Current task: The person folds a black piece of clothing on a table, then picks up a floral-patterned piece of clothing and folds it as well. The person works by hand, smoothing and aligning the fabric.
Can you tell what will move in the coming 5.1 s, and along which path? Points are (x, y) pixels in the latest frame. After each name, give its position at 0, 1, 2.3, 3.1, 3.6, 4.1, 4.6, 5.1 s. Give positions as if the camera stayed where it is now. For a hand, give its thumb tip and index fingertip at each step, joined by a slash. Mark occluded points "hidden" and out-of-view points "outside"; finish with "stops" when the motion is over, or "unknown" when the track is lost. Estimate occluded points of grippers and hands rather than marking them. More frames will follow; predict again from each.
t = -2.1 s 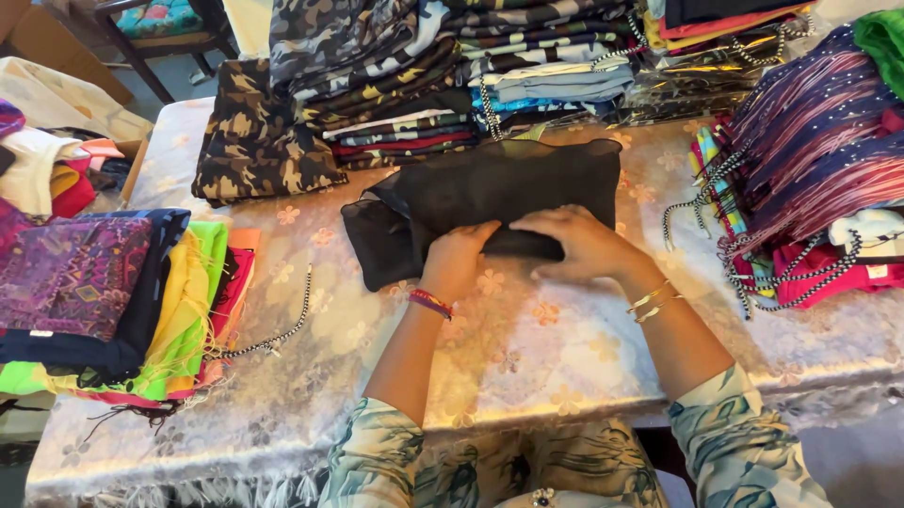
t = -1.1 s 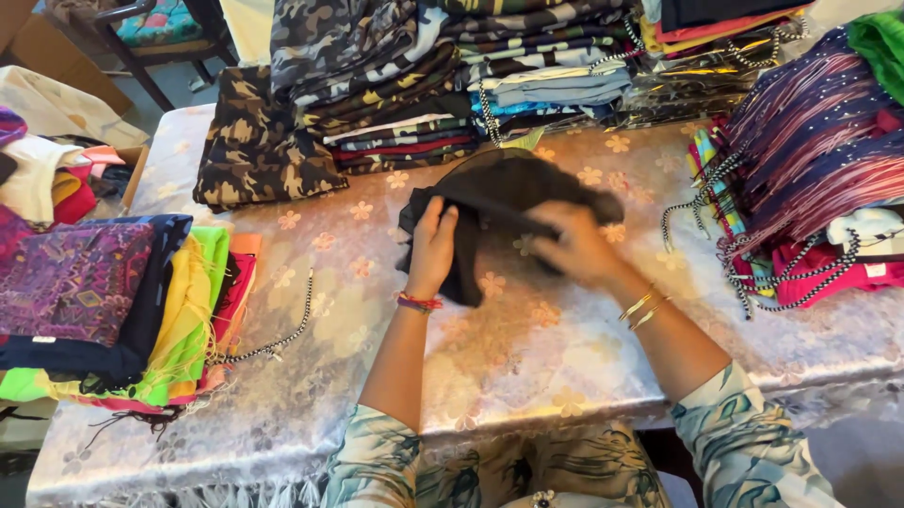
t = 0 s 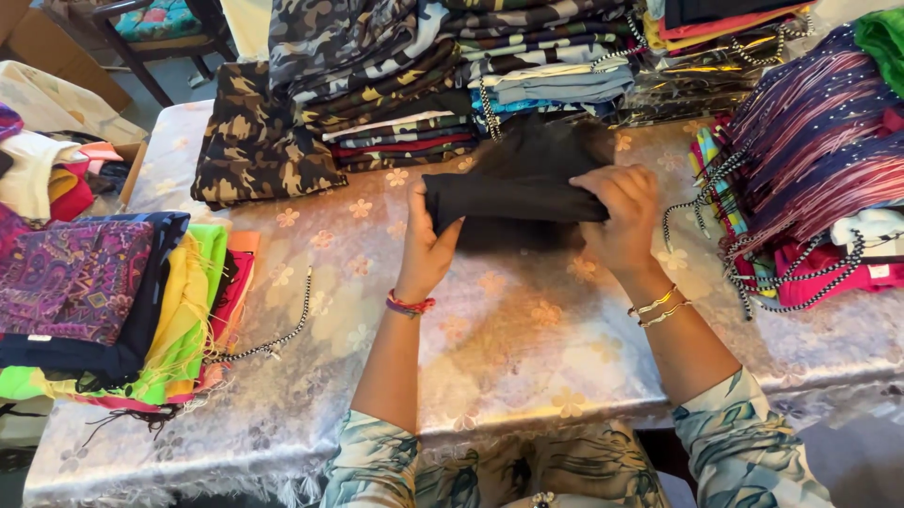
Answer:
black sheer cloth: (520, 190) (503, 218) (521, 234) (518, 225) (521, 216) (496, 222) (518, 245) (508, 234)
left hand: (462, 219)/(445, 181) (447, 221)/(416, 158) (529, 272)/(514, 218) (512, 267)/(515, 209) (496, 252)/(508, 227) (495, 223)/(487, 205) (503, 258)/(507, 212) (493, 249)/(492, 201)
right hand: (581, 213)/(574, 184) (585, 211)/(572, 195) (569, 217)/(576, 164) (561, 229)/(552, 208) (559, 223)/(557, 204) (508, 267)/(503, 237) (525, 239)/(542, 161) (525, 241)/(518, 219)

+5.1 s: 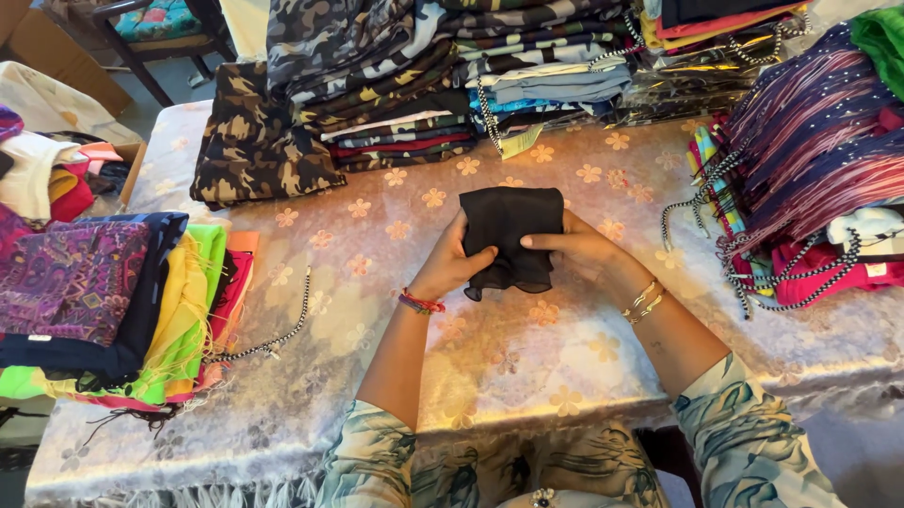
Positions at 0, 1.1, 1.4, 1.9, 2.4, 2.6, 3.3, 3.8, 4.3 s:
black sheer cloth: (510, 236) (522, 229) (512, 236) (520, 238) (514, 241) (516, 238) (165, 428) (114, 438) (106, 445)
left hand: (495, 251)/(494, 203) (558, 270)/(540, 220) (528, 246)/(523, 225) (524, 246)/(527, 236) (486, 230)/(514, 232) (500, 239)/(509, 229) (167, 428)/(139, 417) (108, 440)/(51, 446) (70, 451)/(8, 445)
right hand: (527, 243)/(520, 221) (556, 202)/(538, 196) (554, 223)/(520, 187) (598, 213)/(535, 166) (601, 212)/(533, 162) (579, 234)/(508, 182) (514, 234)/(501, 220) (512, 241)/(499, 225) (514, 247)/(500, 228)

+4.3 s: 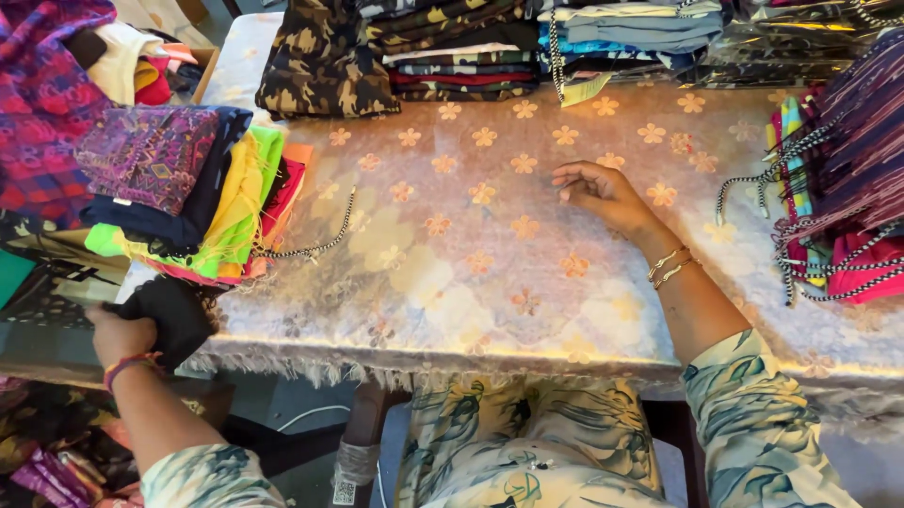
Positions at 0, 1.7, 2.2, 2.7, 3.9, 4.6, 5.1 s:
black sheer cloth: (169, 316) (146, 308) stops
dark floral-patterned scarf: (59, 421) (59, 421) (59, 421) hidden (579, 157) (582, 114) (577, 169)
left hand: (139, 319)/(91, 304) (94, 280)/(75, 284) unknown
right hand: (566, 198)/(555, 176) (567, 210)/(551, 186) (568, 212)/(555, 187) (564, 211)/(552, 190) (746, 122)/(751, 115) (659, 149)/(658, 132) (677, 137)/(675, 116)

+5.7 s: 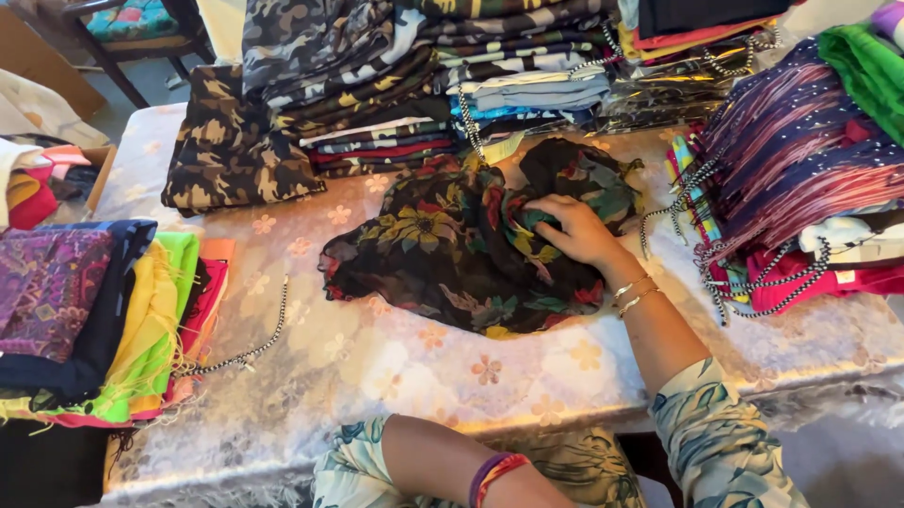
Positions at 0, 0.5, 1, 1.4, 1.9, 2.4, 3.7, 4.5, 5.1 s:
dark floral-patterned scarf: (473, 240) (472, 246) (468, 245) (471, 247) (474, 217) (486, 221) (472, 181) (475, 203) (480, 200)
left hand: (594, 467)/(633, 423) (616, 474)/(650, 415) (402, 217)/(364, 185) (414, 224)/(401, 214) (306, 230)/(295, 223) (413, 231)/(383, 195) (365, 217)/(358, 209) (408, 216)/(370, 187) (344, 211)/(347, 205)
right hand: (538, 229)/(527, 207) (532, 264)/(512, 209) (528, 260)/(513, 229) (528, 258)/(513, 230) (629, 174)/(634, 156) (531, 215)/(532, 170) (565, 188)/(574, 163) (564, 171)/(584, 197) (533, 223)/(539, 168)

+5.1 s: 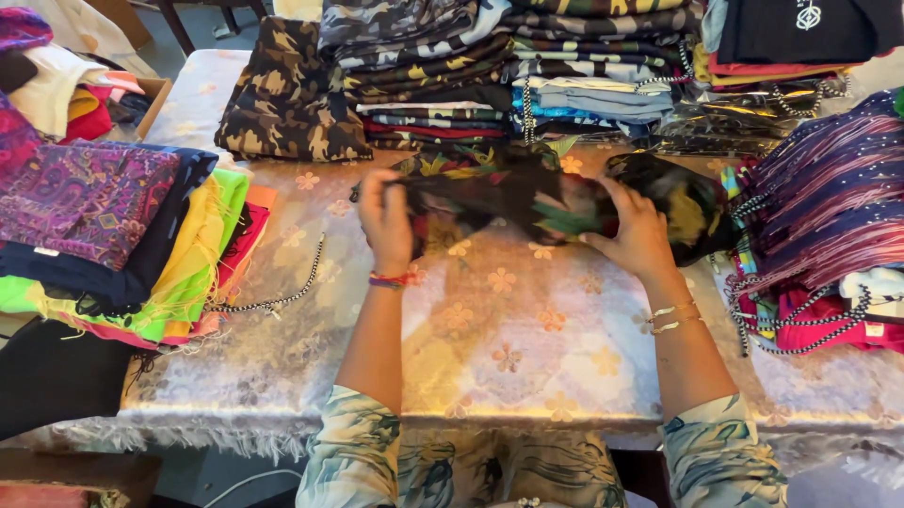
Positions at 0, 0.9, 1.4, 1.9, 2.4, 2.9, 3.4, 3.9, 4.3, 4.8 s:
dark floral-patterned scarf: (544, 202) (534, 232) (530, 220) (527, 222) (541, 182) (529, 196) (543, 198) (570, 208) (583, 204) (543, 204)
left hand: (401, 189)/(405, 183) (455, 220)/(457, 216) (460, 196)/(450, 183) (470, 203)/(469, 193) (420, 186)/(425, 171) (532, 246)/(534, 219) (507, 240)/(496, 221) (510, 266)/(511, 252) (407, 188)/(409, 182) (460, 227)/(452, 197)
right hand: (584, 234)/(602, 180) (571, 283)/(560, 272) (576, 260)/(568, 255) (548, 260)/(551, 210) (671, 191)/(691, 156) (567, 239)/(564, 231) (678, 172)/(677, 177) (777, 170)/(768, 175) (780, 174)/(770, 179) (647, 185)/(655, 179)

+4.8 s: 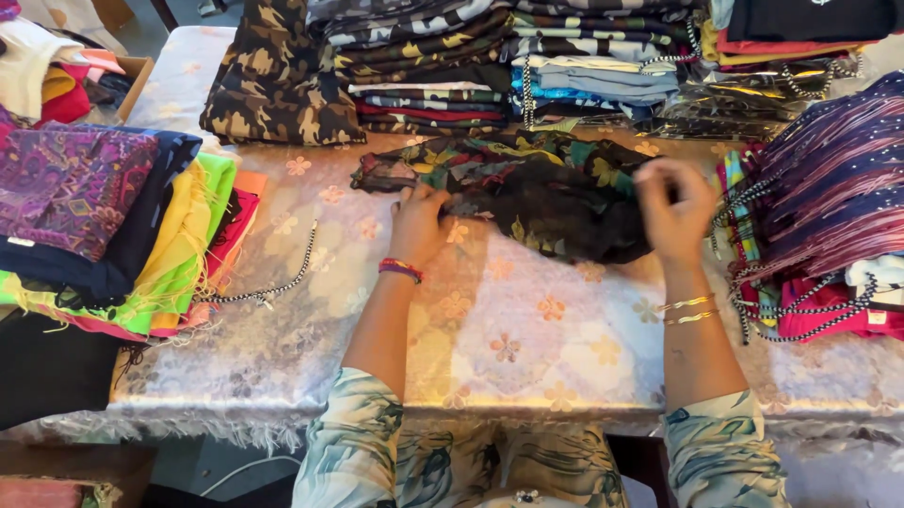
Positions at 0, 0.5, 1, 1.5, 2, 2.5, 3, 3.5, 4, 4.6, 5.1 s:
left hand: (453, 219)/(445, 188) (445, 185)/(444, 166) (527, 250)/(540, 217) (488, 198)/(498, 190) (427, 168)/(422, 149) (278, 182)/(266, 174) (359, 166)/(358, 155) (531, 248)/(548, 234) (518, 236)/(528, 223) (452, 194)/(451, 176) (377, 195)/(379, 162)
right hand: (642, 176)/(650, 169) (582, 223)/(579, 197) (526, 253)/(527, 217) (597, 210)/(591, 190) (647, 201)/(640, 177) (699, 190)/(699, 166) (637, 204)/(645, 150) (542, 258)/(543, 195) (527, 271)/(518, 233) (572, 249)/(566, 216) (591, 243)/(594, 197)

